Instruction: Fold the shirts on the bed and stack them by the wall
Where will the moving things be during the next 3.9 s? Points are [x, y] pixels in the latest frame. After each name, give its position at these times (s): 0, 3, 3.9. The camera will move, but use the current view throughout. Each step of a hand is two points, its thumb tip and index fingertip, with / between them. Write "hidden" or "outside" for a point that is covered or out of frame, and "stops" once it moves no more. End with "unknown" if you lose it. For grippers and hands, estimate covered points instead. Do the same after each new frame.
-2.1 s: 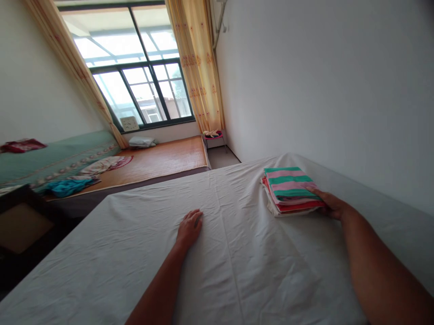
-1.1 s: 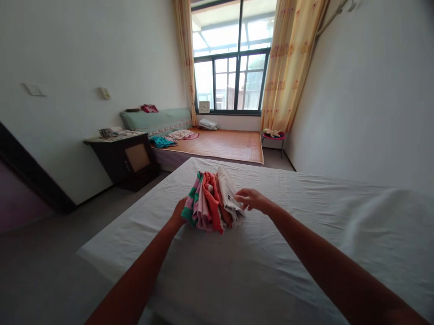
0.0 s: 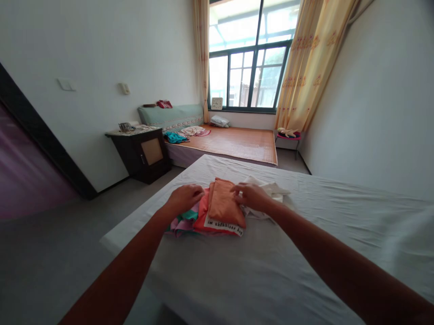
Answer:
red shirt with lettering: [214, 222] hidden [212, 198]

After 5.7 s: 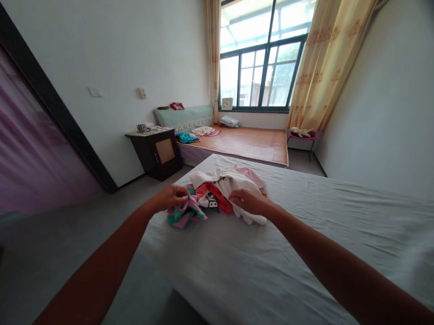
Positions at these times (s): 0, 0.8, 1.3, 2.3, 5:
green and pink striped shirt: [186, 210] [219, 182] [356, 218] [388, 247] [338, 221]
white shirt: [237, 191] [264, 210] [249, 198] [219, 183] [219, 183]
left hand: [191, 201]/[189, 204] [165, 109]/[161, 108] [254, 196]/[254, 184] [295, 217]/[295, 206] [299, 170]/[296, 165]
right hand: [233, 199]/[231, 202] [251, 162]/[249, 162] [361, 189]/[351, 184] [346, 233]/[340, 220] unknown

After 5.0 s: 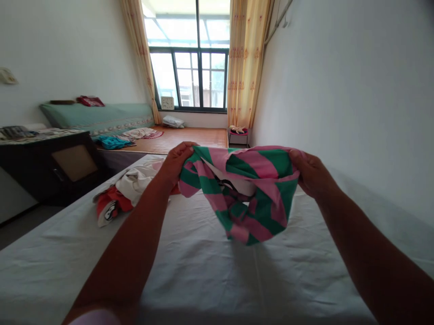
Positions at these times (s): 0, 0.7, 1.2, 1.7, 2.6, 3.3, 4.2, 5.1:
green and pink striped shirt: [244, 188] [246, 191] [244, 198] [239, 211] [242, 192] [248, 197] [243, 196] [244, 188]
left hand: [196, 150]/[197, 146] [236, 215]/[237, 205] [204, 204]/[212, 204] [205, 176]/[205, 173] [217, 177]/[218, 178] [204, 220]/[210, 220] [201, 213]/[205, 212] [209, 181]/[207, 179]

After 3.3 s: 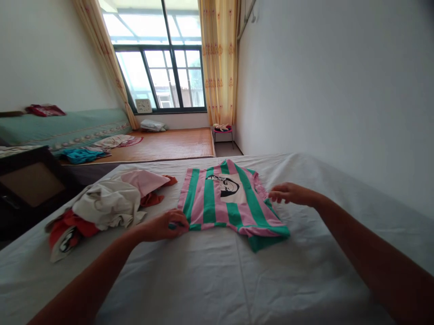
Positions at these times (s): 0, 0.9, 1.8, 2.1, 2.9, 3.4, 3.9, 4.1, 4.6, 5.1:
green and pink striped shirt: [229, 199] [224, 197] [226, 189] [225, 189] [225, 189] [223, 189] [224, 200] stops
left hand: [181, 233]/[188, 231] [178, 225]/[184, 222] [185, 187]/[185, 186] [187, 196]/[188, 188] [183, 190]/[180, 178] [177, 202]/[185, 202] [181, 204]/[187, 201] [182, 203]/[184, 203] [211, 190]/[213, 189] [239, 185]/[237, 185]
right hand: [272, 201]/[270, 204] [275, 237]/[265, 231] [255, 168]/[254, 173] [256, 188]/[257, 179] [261, 182]/[260, 173] [269, 196]/[261, 199] [257, 184]/[255, 181] [255, 187]/[251, 184] [254, 184]/[257, 183] [261, 183]/[257, 180]

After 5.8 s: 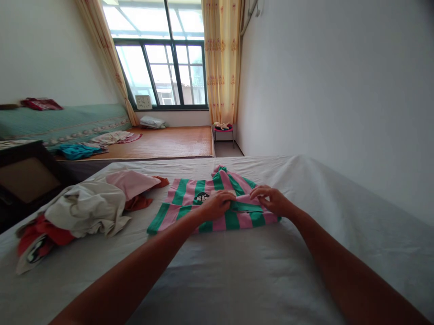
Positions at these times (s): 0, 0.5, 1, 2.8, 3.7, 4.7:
left hand: [229, 207]/[239, 204] [185, 187]/[189, 183] [179, 187]/[182, 182] [177, 181]/[180, 179] [164, 205]/[168, 207] [225, 197]/[224, 201]
right hand: [260, 202]/[252, 203] [249, 184]/[248, 187] [223, 193]/[223, 197] unknown

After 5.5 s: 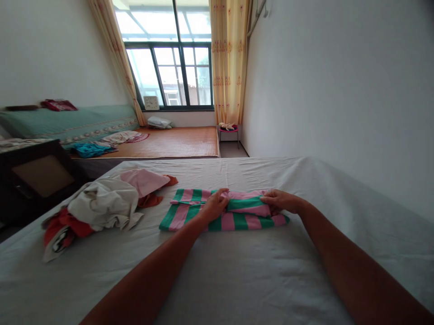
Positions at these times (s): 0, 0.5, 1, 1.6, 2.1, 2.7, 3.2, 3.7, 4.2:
green and pink striped shirt: [227, 211] [227, 213] [220, 211] [222, 212] [224, 213] [225, 212] [219, 215] [235, 211] hidden
left hand: [230, 198]/[231, 193] [230, 203]/[235, 198] [182, 204]/[187, 202] [180, 197]/[186, 197] unknown
right hand: [259, 200]/[264, 208] [250, 192]/[244, 191] [257, 217]/[245, 208] [261, 204]/[246, 201] [252, 192]/[246, 188] [247, 204]/[250, 194] [249, 204]/[250, 195] [287, 186]/[280, 181] [287, 187]/[281, 183]

